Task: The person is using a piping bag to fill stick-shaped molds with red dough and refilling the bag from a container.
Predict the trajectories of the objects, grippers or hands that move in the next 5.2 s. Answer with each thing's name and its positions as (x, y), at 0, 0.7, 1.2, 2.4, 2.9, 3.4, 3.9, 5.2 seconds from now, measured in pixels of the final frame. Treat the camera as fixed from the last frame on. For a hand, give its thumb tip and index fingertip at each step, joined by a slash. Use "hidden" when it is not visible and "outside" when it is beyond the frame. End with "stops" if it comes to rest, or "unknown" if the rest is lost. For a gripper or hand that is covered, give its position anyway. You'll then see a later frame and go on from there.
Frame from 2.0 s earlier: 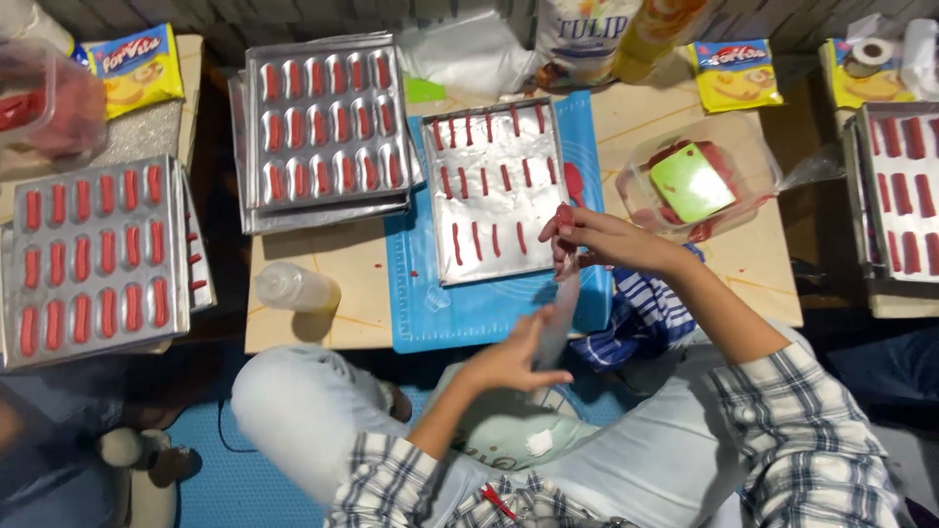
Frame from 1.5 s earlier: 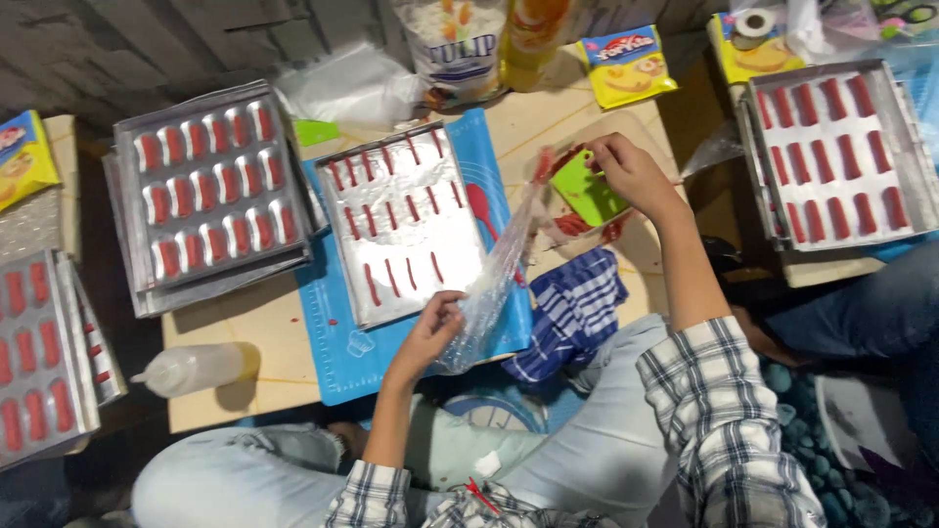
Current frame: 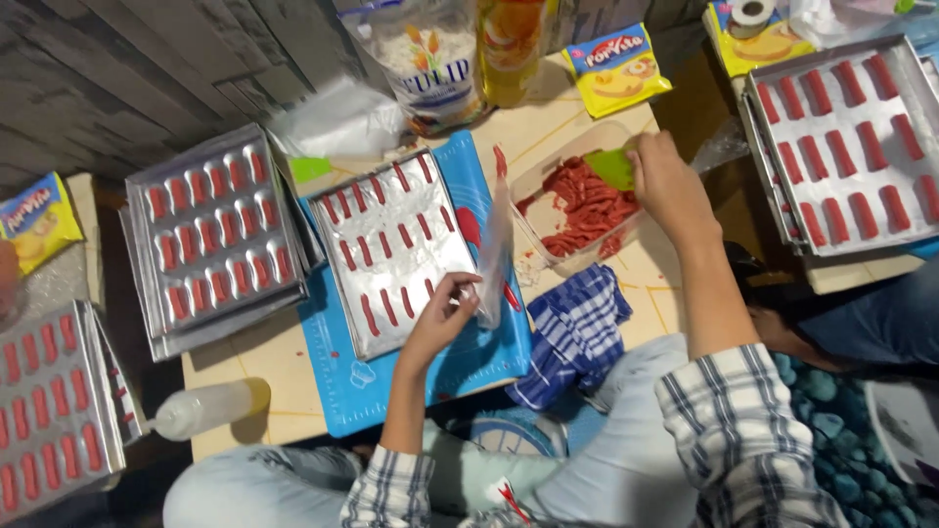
clear piping bag with red dough residue: (496, 246) (501, 190) (482, 195) (468, 232) stops
green dough scraper: (613, 167) (576, 178) (579, 181) (601, 171) (549, 163) (557, 164) (565, 164) hidden
clear plastic container of red dough: (580, 198) (585, 193) (598, 188) (576, 189) (586, 183) (588, 182) (557, 198) (577, 191)
left hand: (478, 299)/(479, 278) (543, 238)/(543, 235) (484, 243)/(495, 230) (538, 294)/(542, 252) (536, 288)/(543, 253) (536, 290)/(540, 251) (532, 276)/(525, 245) (543, 257)/(523, 232)
right hand: (628, 151)/(639, 151) (582, 197)/(590, 188) (591, 204)/(597, 194) (615, 161)/(632, 143) (557, 181)/(566, 167) (541, 192)/(542, 185) (581, 151)/(596, 143) (555, 197)/(539, 191)

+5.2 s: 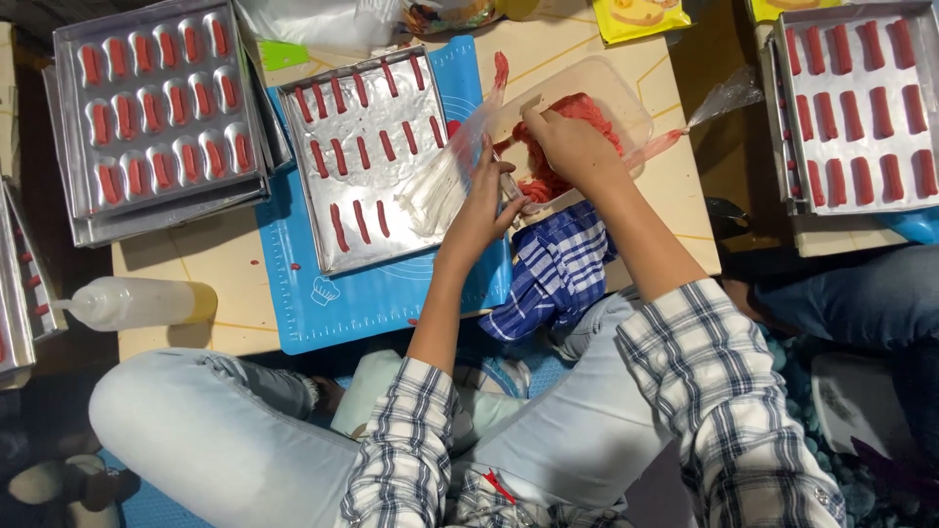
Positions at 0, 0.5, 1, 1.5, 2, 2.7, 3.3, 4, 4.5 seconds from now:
clear piping bag with red dough residue: (452, 164) (452, 164) (452, 164) (452, 164) (452, 164) (452, 164) (451, 165) (475, 141) (476, 168)
green dough scraper: hidden (596, 112) (566, 116) (572, 122) (559, 129) (552, 117) (602, 106) (585, 131) (585, 131)
left hand: (530, 197)/(512, 169) (528, 199)/(514, 187) (526, 200)/(513, 193) (525, 203)/(514, 196) (530, 197)/(520, 187) (529, 194)/(521, 185) (450, 247)/(432, 201) (469, 145)/(463, 144) (451, 161)/(454, 152)
right hand: (549, 134)/(533, 127) (614, 93)/(631, 84) (574, 99)/(586, 91) (588, 105)/(607, 94) (570, 108)/(588, 108) (573, 94)/(581, 93) (632, 78)/(630, 92) (478, 201)/(482, 131) (508, 158)/(505, 148)

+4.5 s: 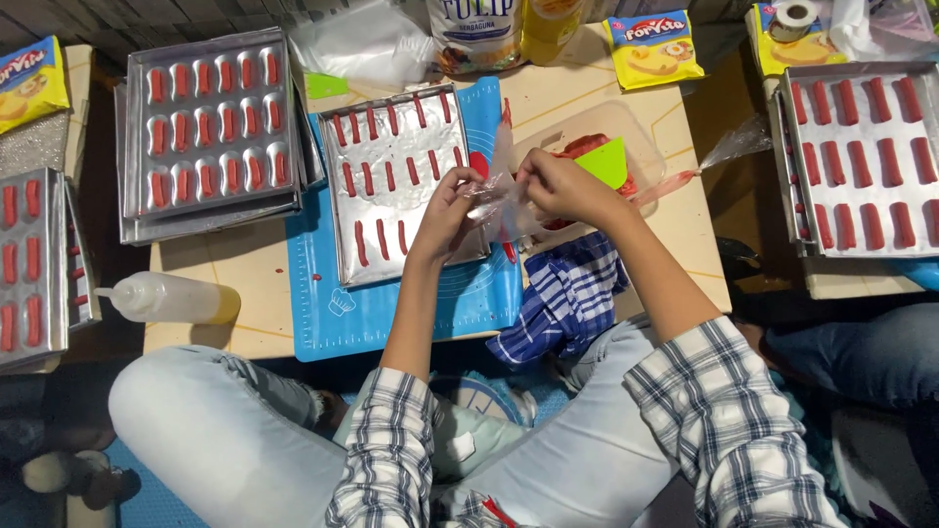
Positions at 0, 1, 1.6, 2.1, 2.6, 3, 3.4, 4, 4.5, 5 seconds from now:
clear piping bag with red dough residue: (496, 194) (494, 206) (466, 186) (497, 246) (535, 248) (506, 241) (536, 246) (501, 264) (699, 139) (621, 39)
left hand: (474, 185)/(477, 177) (463, 184)/(459, 177) (393, 175)/(394, 181) (443, 259)/(465, 248) (505, 279)/(515, 243) (490, 260)/(505, 250) (530, 273)/(541, 242) (490, 256)/(489, 239) (453, 278)/(463, 263) (365, 282)/(378, 270)
right hand: (528, 185)/(526, 176) (524, 201)/(517, 185) (520, 173)/(515, 164) (524, 136)/(496, 136) (514, 158)/(487, 185) (525, 173)/(492, 187) (543, 152)/(552, 178) (515, 267)/(519, 240) (710, 146)/(735, 174) (641, 93)/(653, 69)

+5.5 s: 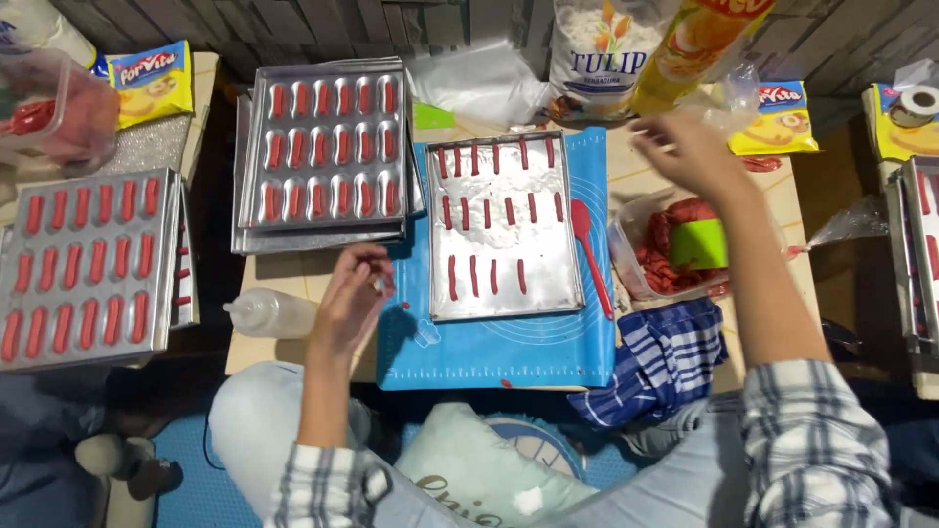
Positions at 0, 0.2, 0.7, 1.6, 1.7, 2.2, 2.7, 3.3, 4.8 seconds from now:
clean translucent piping bag: hidden hidden (482, 71) (440, 291) (485, 284) (563, 257) (464, 282) (382, 307) (487, 438)
blue and white checked cloth: (657, 358) (657, 358) (657, 358) (657, 358) (657, 358) (657, 358) (657, 358) (653, 371) (712, 345)
left hand: (367, 261)/(384, 246) (370, 280)/(387, 270) (353, 292)/(372, 280) (326, 280)/(396, 266) (314, 289)/(391, 271) (446, 297)/(460, 272) (384, 299)/(385, 284) (295, 288)/(322, 252) (488, 355)/(515, 351)
right hand: (636, 139)/(639, 122) (514, 149)/(511, 129) (502, 55)/(509, 27) (746, 280)/(690, 245) (742, 264)/(693, 246) (747, 250)/(710, 247) (769, 235)/(728, 218) (646, 357)/(653, 319) (530, 410)/(524, 387)

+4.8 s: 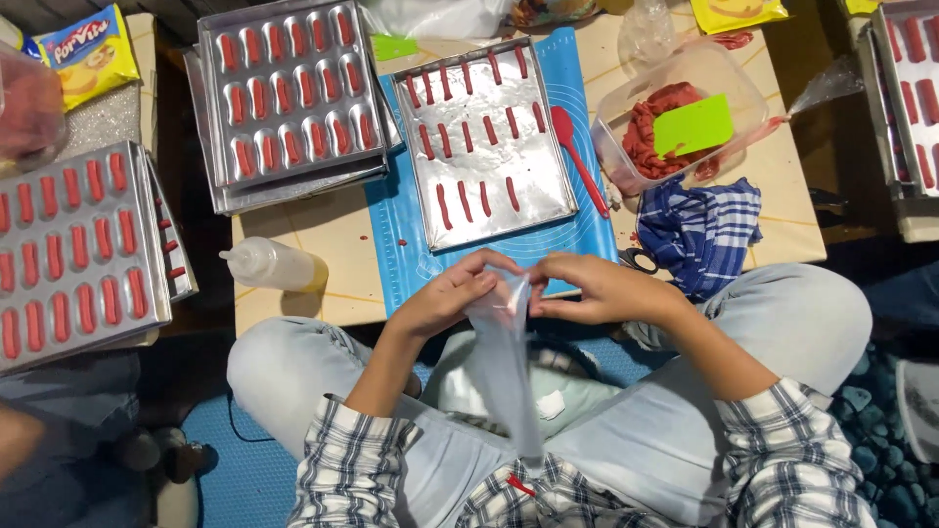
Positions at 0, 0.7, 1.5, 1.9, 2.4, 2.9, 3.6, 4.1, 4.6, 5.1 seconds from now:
clean translucent piping bag: (505, 349) (604, 240) (522, 308) (506, 331) (525, 279) (511, 256) (464, 275) (462, 275) (464, 261) (442, 265)
left hand: (489, 274)/(514, 265) (493, 302)/(519, 273) (472, 245)/(525, 256) (485, 287)/(496, 231) (508, 288)/(527, 248) (503, 271)/(488, 225) (442, 243)/(447, 194) (426, 220)/(432, 187) (409, 217)/(425, 182) (394, 221)/(405, 177)
right hand: (540, 313)/(530, 294) (671, 164)/(649, 152) (508, 361)/(495, 363) (506, 389)/(501, 388) (541, 236)/(530, 212) (544, 245)/(534, 235) (606, 217)/(609, 210) (627, 242)/(630, 225) (632, 252)/(634, 231) (627, 273)/(626, 241)

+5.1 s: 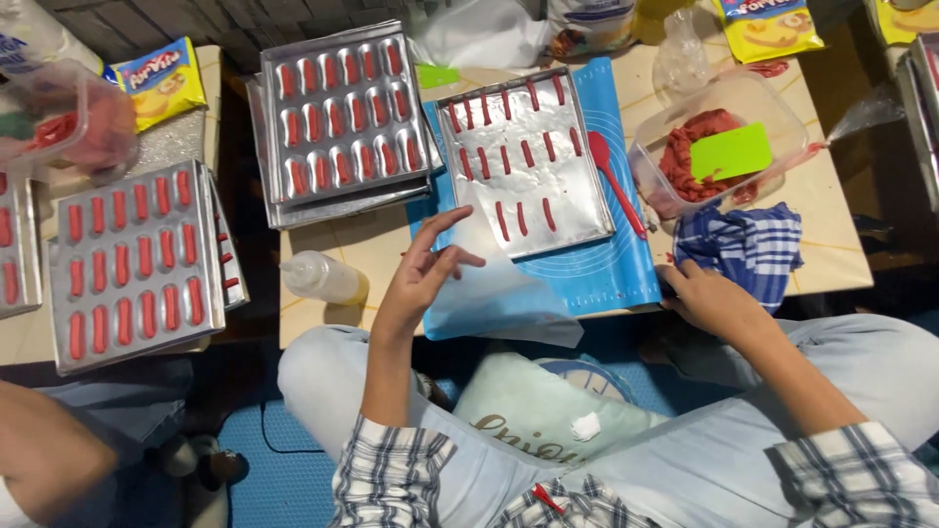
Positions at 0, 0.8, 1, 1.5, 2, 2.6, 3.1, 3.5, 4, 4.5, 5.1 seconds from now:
clean translucent piping bag: (496, 293) (477, 301) (481, 289) (528, 299) (529, 298) (530, 300) (530, 301) (532, 300) (533, 301) (535, 305) (536, 312)
black-handled scissors: (668, 286) (740, 336) (743, 319) (625, 269) (618, 270) (620, 270) (618, 272) (618, 272) (617, 277) (618, 280) (616, 286)
left hand: (453, 250)/(464, 209) (461, 270)/(461, 236) (473, 259)/(470, 220) (525, 253)/(526, 213) (534, 255)/(538, 218) (535, 261)/(541, 224) (534, 262)/(537, 222) (534, 259)/(544, 220) (518, 259)/(550, 229) (539, 276)/(554, 242) (540, 284)/(558, 252)
right hand: (665, 304)/(665, 272) (743, 370)/(748, 332) (764, 368)/(748, 307) (645, 306)/(618, 266) (640, 306)/(615, 264) (644, 304)/(620, 263) (646, 305)/(620, 264) (645, 307)/(619, 265) (651, 303)/(618, 273) stops

